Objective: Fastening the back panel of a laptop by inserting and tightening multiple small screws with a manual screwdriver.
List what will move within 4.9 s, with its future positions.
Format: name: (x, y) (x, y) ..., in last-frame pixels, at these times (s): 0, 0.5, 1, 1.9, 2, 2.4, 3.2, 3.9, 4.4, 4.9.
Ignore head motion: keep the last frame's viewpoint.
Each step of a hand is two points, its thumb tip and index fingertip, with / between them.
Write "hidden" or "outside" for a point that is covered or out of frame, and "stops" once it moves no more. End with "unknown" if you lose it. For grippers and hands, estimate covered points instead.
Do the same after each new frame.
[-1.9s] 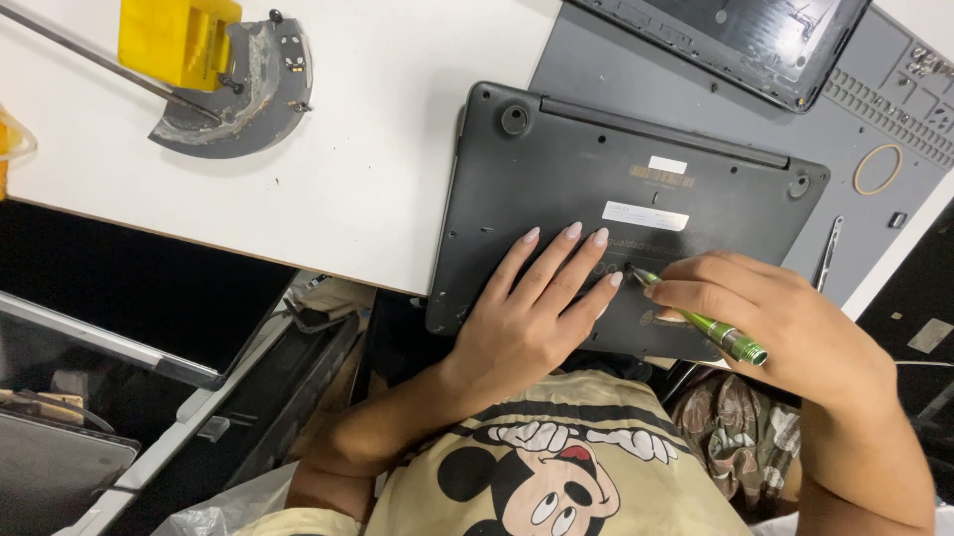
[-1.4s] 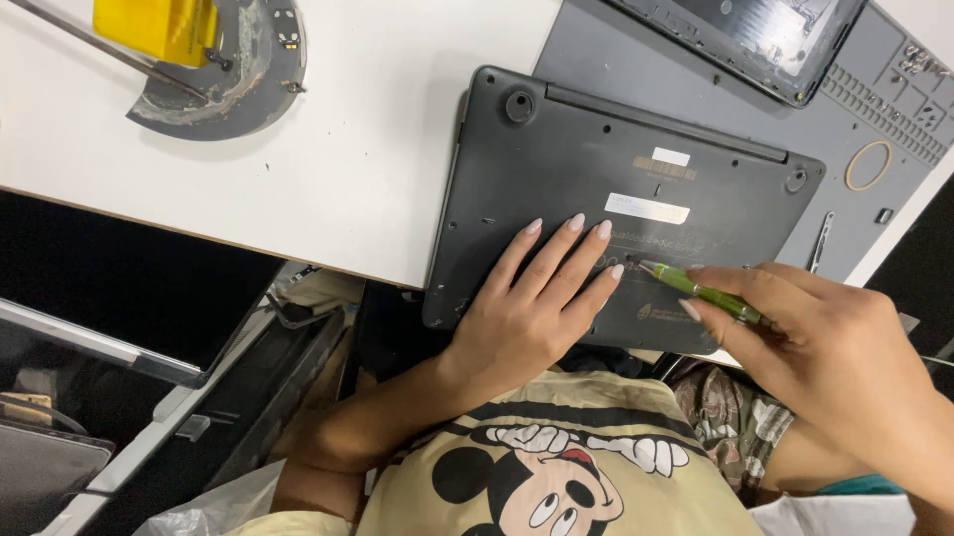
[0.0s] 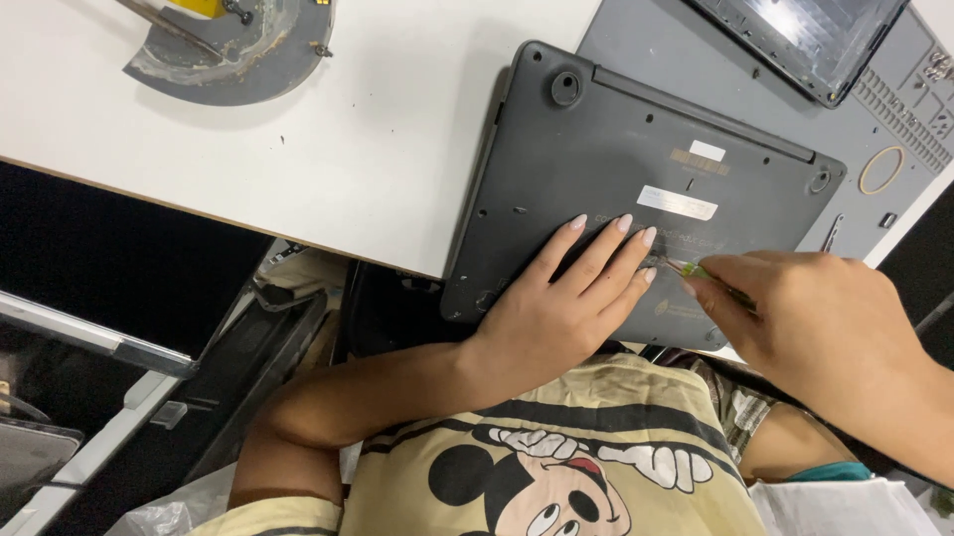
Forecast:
green-handled screwdriver: (721, 286) (717, 291) (713, 284) (671, 271) (671, 272) (706, 277) (680, 273) (671, 273) (712, 278) (680, 277)
right hand: (702, 290)/(729, 304) (703, 321)/(713, 261) (698, 298)/(699, 270) (716, 292)/(689, 264) (714, 287)/(688, 263) (699, 288)/(714, 308) (699, 279)/(736, 308) (717, 294)/(689, 270) (707, 290)/(708, 291) (740, 295)/(698, 268)

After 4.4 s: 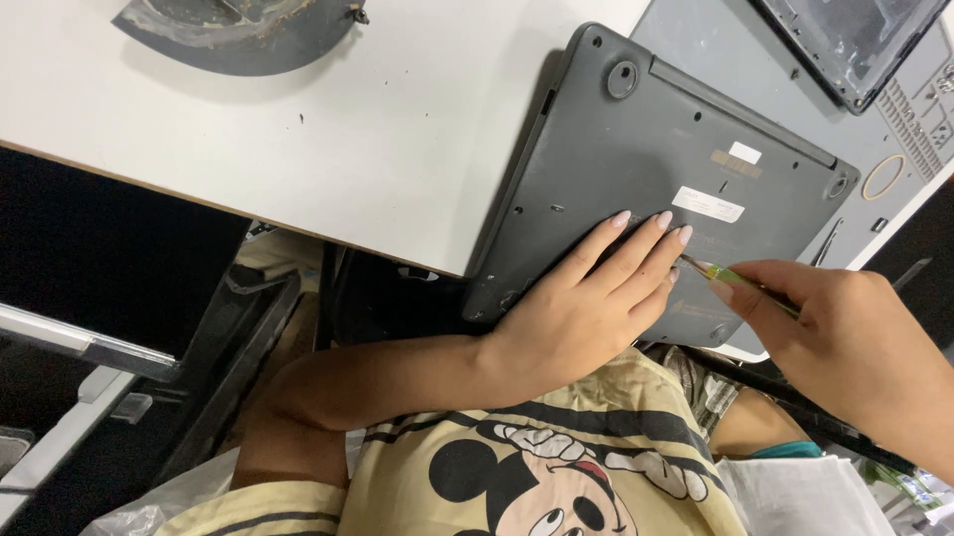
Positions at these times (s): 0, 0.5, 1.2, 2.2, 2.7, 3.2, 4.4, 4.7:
green-handled screwdriver: (733, 278) (704, 277) (733, 291) (695, 266) (693, 266) (715, 273) (725, 280) (728, 292)
right hand: (730, 291)/(726, 291) (764, 297)/(724, 269) (729, 319)/(744, 271) (799, 310)/(720, 265) (757, 289)/(717, 269) (723, 292)/(762, 321) (716, 294)/(704, 295) (741, 328)/(747, 283)

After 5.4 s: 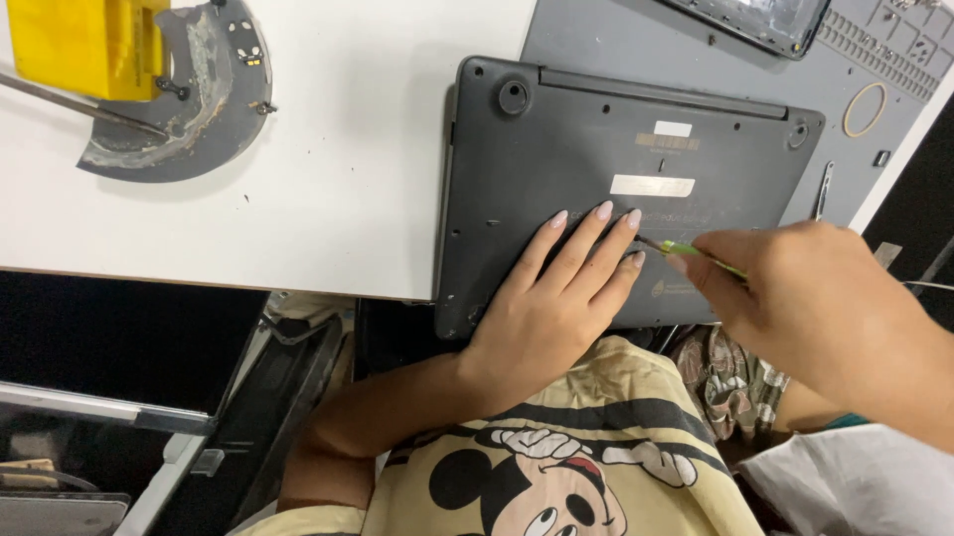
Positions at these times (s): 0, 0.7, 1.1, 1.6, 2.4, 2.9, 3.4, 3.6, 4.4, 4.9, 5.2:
green-handled screwdriver: (701, 255) (652, 253) (690, 239) (646, 245) (651, 236) (670, 255) (689, 275) (687, 278) (692, 291) (681, 274) (671, 271)
left hand: (616, 286)/(634, 256) (629, 283)/(639, 262) (625, 281)/(647, 265) (625, 285)/(654, 256) (702, 275)/(659, 264) (682, 254)/(664, 264) (680, 265)/(679, 242) (682, 256)/(684, 247) (666, 259)/(661, 257) (667, 256)/(660, 242) (650, 244)/(652, 250)
right hand: (696, 268)/(733, 295) (720, 273)/(686, 246) (680, 244)/(716, 277) (746, 261)/(746, 322) (697, 260)/(687, 241) (706, 295)/(690, 290) (690, 288)/(705, 268) (688, 285)/(712, 264) (707, 306)/(735, 282) (708, 291)/(722, 278) (714, 285)/(710, 275)

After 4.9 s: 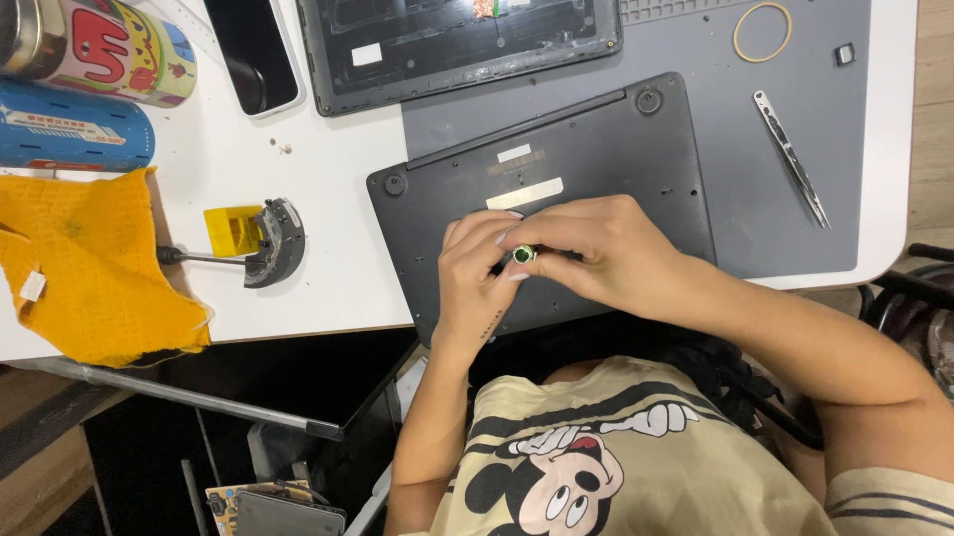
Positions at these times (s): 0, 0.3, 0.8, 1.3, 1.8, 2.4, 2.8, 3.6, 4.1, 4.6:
left hand: (535, 244)/(532, 235) (519, 240)/(535, 244) (542, 278)/(526, 250) (531, 250)/(528, 252) (537, 261)/(537, 255) (520, 256)/(523, 249) (524, 260)/(530, 253) (526, 267)/(533, 258) (539, 269)/(544, 261) (534, 264)/(539, 250)
right hand: (522, 261)/(506, 248) (526, 255)/(494, 248) (519, 255)/(520, 239) (532, 246)/(516, 251) (529, 252)/(504, 255) (518, 248)/(521, 238) (532, 249)/(506, 245) (531, 253)/(509, 248) (542, 257)/(509, 259) (533, 252)/(511, 239)

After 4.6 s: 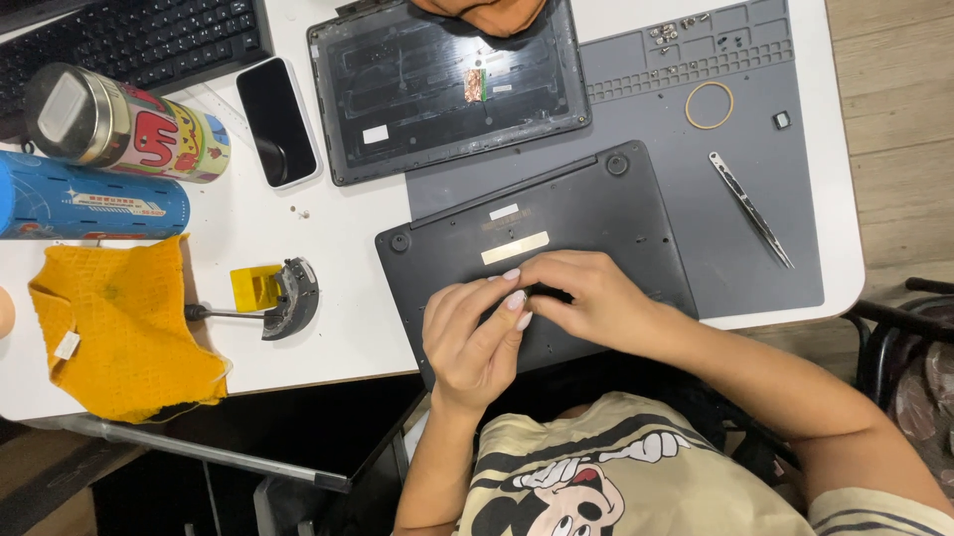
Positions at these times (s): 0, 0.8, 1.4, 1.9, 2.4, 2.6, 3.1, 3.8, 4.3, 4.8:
left hand: (525, 307)/(528, 294) (528, 309)/(529, 297) (532, 311)/(533, 300) (518, 305)/(518, 294) (508, 304)/(508, 293) (509, 303)/(509, 291) (520, 309)/(523, 296) (520, 302)/(521, 287) (525, 309)/(528, 297) (529, 312)/(532, 299)

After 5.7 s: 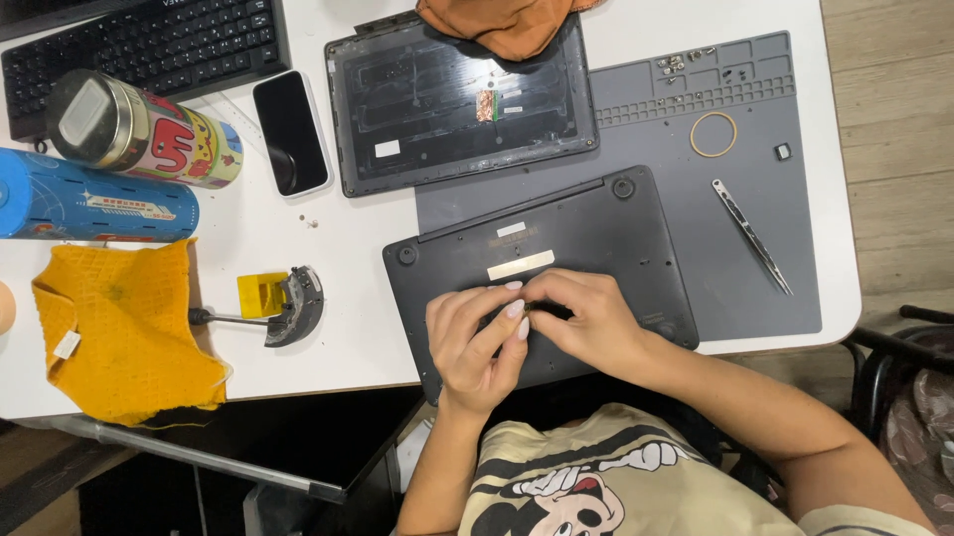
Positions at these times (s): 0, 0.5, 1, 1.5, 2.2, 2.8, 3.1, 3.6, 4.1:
left hand: (524, 317)/(527, 305) (531, 327)/(533, 313) (528, 327)/(533, 312) (521, 322)/(524, 301) (524, 316)/(528, 302) (518, 313)/(523, 302) (520, 317)/(525, 306) (524, 319)/(529, 307) (496, 338)/(520, 312)
right hand: (532, 308)/(521, 305) (537, 310)/(520, 306) (537, 313)/(519, 318) (531, 315)/(504, 311) (529, 317)/(494, 297) (518, 321)/(497, 307) (519, 318)/(508, 304) (526, 313)/(506, 310) (526, 319)/(498, 318)

